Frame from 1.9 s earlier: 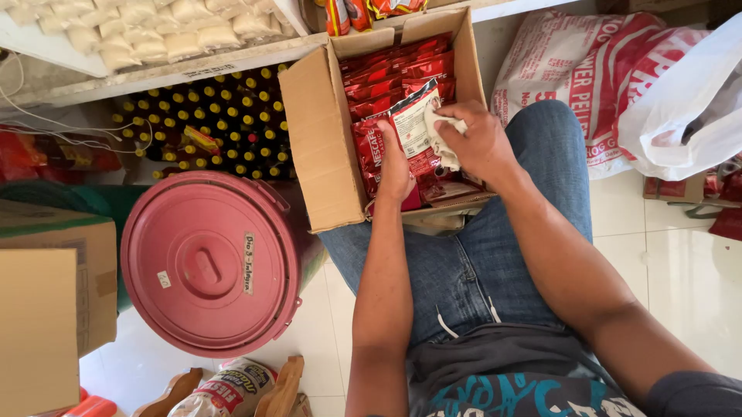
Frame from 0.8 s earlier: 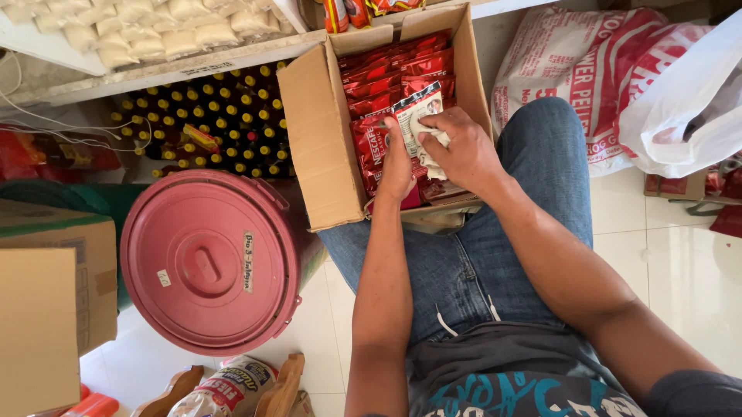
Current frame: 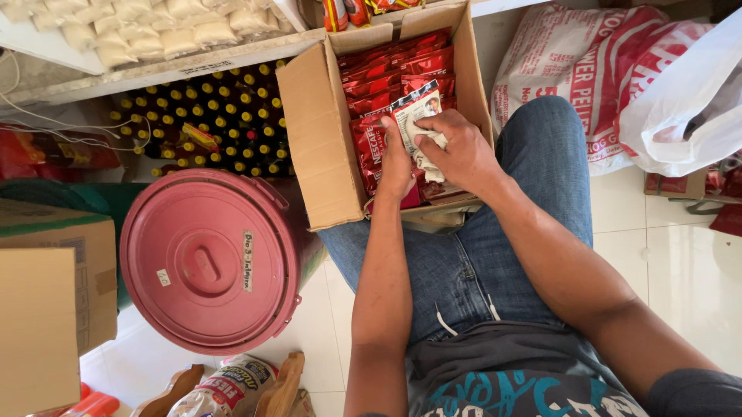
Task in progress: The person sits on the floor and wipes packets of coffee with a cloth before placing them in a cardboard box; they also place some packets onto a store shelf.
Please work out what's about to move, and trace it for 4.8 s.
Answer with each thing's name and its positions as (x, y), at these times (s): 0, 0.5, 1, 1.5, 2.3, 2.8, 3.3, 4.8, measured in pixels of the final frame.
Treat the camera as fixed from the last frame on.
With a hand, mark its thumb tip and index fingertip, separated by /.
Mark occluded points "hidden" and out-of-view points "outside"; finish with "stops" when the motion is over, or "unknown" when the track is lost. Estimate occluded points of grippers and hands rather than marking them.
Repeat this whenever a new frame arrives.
white wiping cloth: (430, 151) (429, 152) (430, 152) (430, 153) (425, 152) (430, 138) (432, 127) (439, 124)
red Nescafe coffee packet: (415, 123) (415, 122) (415, 123) (416, 123) (418, 119) (428, 119) (435, 133) (427, 146)
left hand: (382, 121)/(414, 113) (379, 120)/(420, 111) (382, 119)/(413, 113) (383, 119)/(417, 113) (385, 121)/(426, 130) (401, 122)/(432, 124) (433, 150)/(437, 123) (428, 144)/(432, 128)
right hand: (419, 140)/(420, 125) (418, 140)/(419, 125) (418, 140)/(419, 125) (417, 141)/(419, 126) (417, 147)/(411, 130) (426, 132)/(423, 116) (436, 123)/(430, 107) (445, 116)/(442, 104)

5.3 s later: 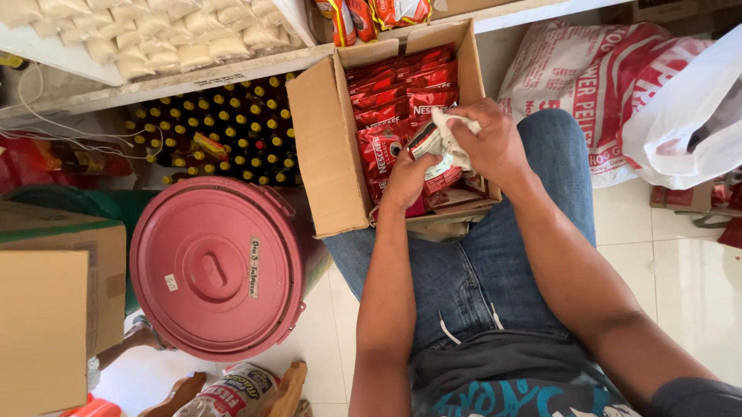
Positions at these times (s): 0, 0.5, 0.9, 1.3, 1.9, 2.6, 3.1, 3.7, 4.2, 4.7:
white wiping cloth: (451, 137) (443, 142) (457, 130) (464, 132) (464, 125) (438, 143) (422, 155) (428, 157) (428, 174) (437, 159)
red Nescafe coffee packet: (435, 155) (434, 155) (434, 156) (435, 158) (437, 158) (434, 164) (431, 151) (432, 149) (419, 142) (405, 138)
left hand: (438, 158)/(441, 139) (436, 158)/(439, 142) (437, 160)/(437, 114) (438, 161)/(439, 115) (440, 163)/(444, 117) (418, 135)/(438, 131) (385, 131)/(433, 130) (392, 130)/(435, 131) (373, 129)/(424, 124) (372, 128)/(396, 120)
right hand: (454, 124)/(451, 113) (442, 135)/(440, 122) (453, 121)/(456, 110) (462, 114)/(464, 106) (467, 109)/(468, 101) (437, 136)/(439, 122) (421, 152)/(418, 140) (423, 151)/(420, 139) (420, 166)/(415, 155) (432, 147)/(427, 134)

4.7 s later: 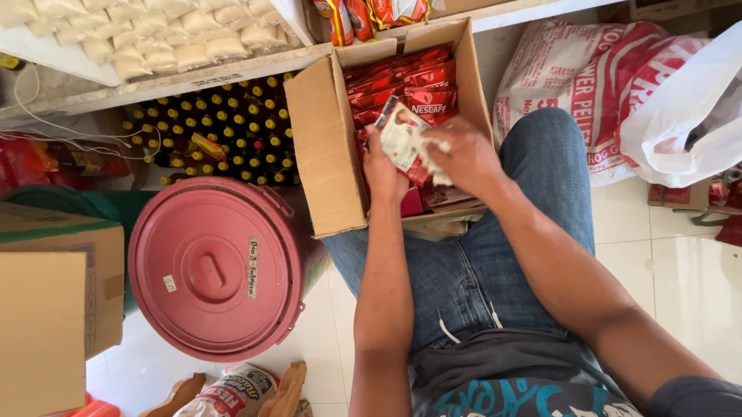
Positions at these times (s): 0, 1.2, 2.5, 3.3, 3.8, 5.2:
red Nescafe coffee packet: (402, 139) (389, 134) (418, 129) (434, 113) (437, 81) outside
left hand: (369, 129)/(393, 121) (361, 133)/(380, 122) (397, 129)/(406, 120) (403, 120)/(408, 120) (403, 89)/(402, 85) outside
right hand: (429, 148)/(424, 135) (419, 161)/(414, 145) (443, 122)/(429, 125) (470, 91)/(455, 112) (474, 70)/(472, 78) outside

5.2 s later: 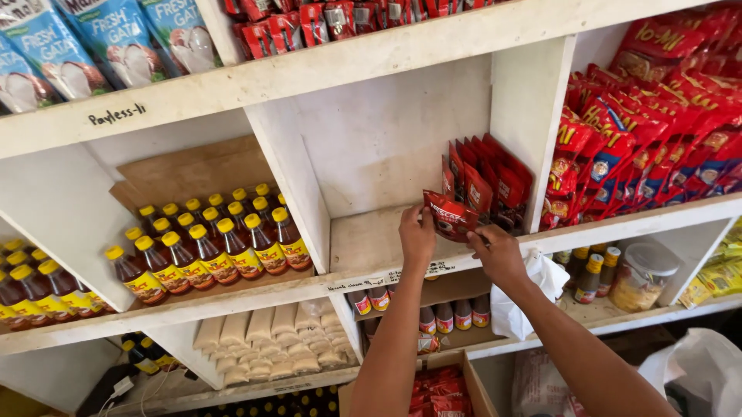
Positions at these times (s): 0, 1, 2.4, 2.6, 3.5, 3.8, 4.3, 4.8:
white wiping cloth: (448, 406) (448, 406) (448, 406) (448, 406) (448, 406) (448, 406) (424, 409) outside
red Nescafe coffee packet: (450, 218) (474, 192) (466, 198) (467, 198) (477, 175) hidden hidden hidden
red Nescafe coffee packet: hidden hidden hidden hidden hidden hidden (379, 374) outside
left hand: (426, 207)/(425, 204) (450, 207)/(447, 197) (461, 223)/(453, 212) (463, 222)/(453, 212) (380, 330)/(378, 325) (385, 362)/(386, 359) (390, 386)/(365, 375) outside
right hand: (469, 234)/(471, 236) (457, 230)/(467, 234) (474, 229)/(480, 226) (474, 238)/(475, 230) (460, 319)/(457, 300) (439, 363)/(433, 348) outside/(419, 386) outside/(407, 412)

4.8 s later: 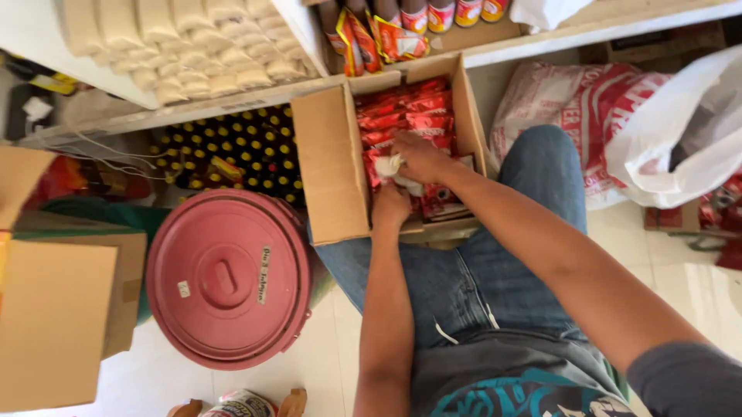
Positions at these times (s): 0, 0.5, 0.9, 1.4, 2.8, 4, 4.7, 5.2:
white wiping cloth: (394, 170) (438, 146) (424, 131) (412, 144) (419, 160) (431, 144) (432, 139) (442, 130)
red Nescafe coffee packet: (383, 160) (418, 135) (413, 140) (401, 146) (400, 139) (404, 139) (419, 146) (420, 150)
left hand: (403, 187)/(401, 193) (399, 167)/(397, 167) (420, 155)/(424, 147) (406, 156)/(409, 149) (380, 149)/(407, 133) (371, 150)/(402, 129) (388, 149)/(424, 132) (385, 152)/(421, 132)
right hand: (400, 169)/(395, 155) (454, 132)/(452, 119) (430, 148)/(446, 117) (432, 167)/(431, 138) (434, 166)/(429, 143) (446, 151)/(446, 129) (447, 156)/(445, 131) (453, 154)/(450, 122)

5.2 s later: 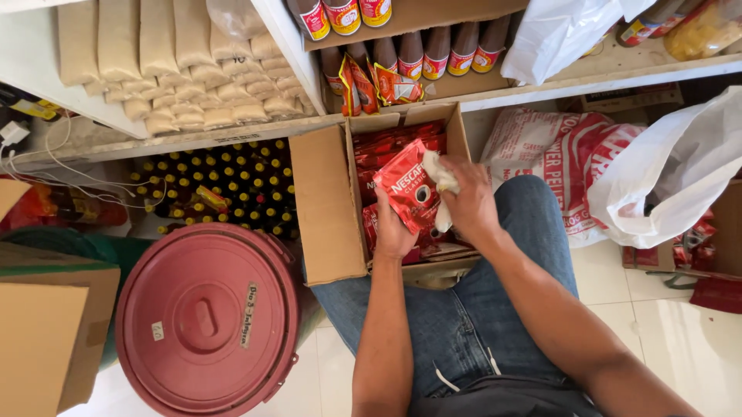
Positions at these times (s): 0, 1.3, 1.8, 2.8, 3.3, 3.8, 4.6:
white wiping cloth: (442, 185) (418, 210) (427, 203) (451, 195) (438, 200) (433, 202) (450, 196)
red Nescafe coffee packet: (410, 186) (403, 187) (404, 192) (418, 200) (413, 197) (416, 198) (423, 205)
left hand: (374, 187)/(411, 168) (373, 187)/(407, 173) (373, 188)/(410, 171) (381, 188)/(417, 175) (376, 188)/(419, 177) (380, 187)/(420, 176) (417, 196)/(420, 189)
right hand: (444, 192)/(441, 160) (417, 215)/(411, 191) (427, 206)/(422, 183) (450, 186)/(447, 165) (433, 195)/(432, 171) (428, 195)/(427, 174) (445, 182)/(447, 164)

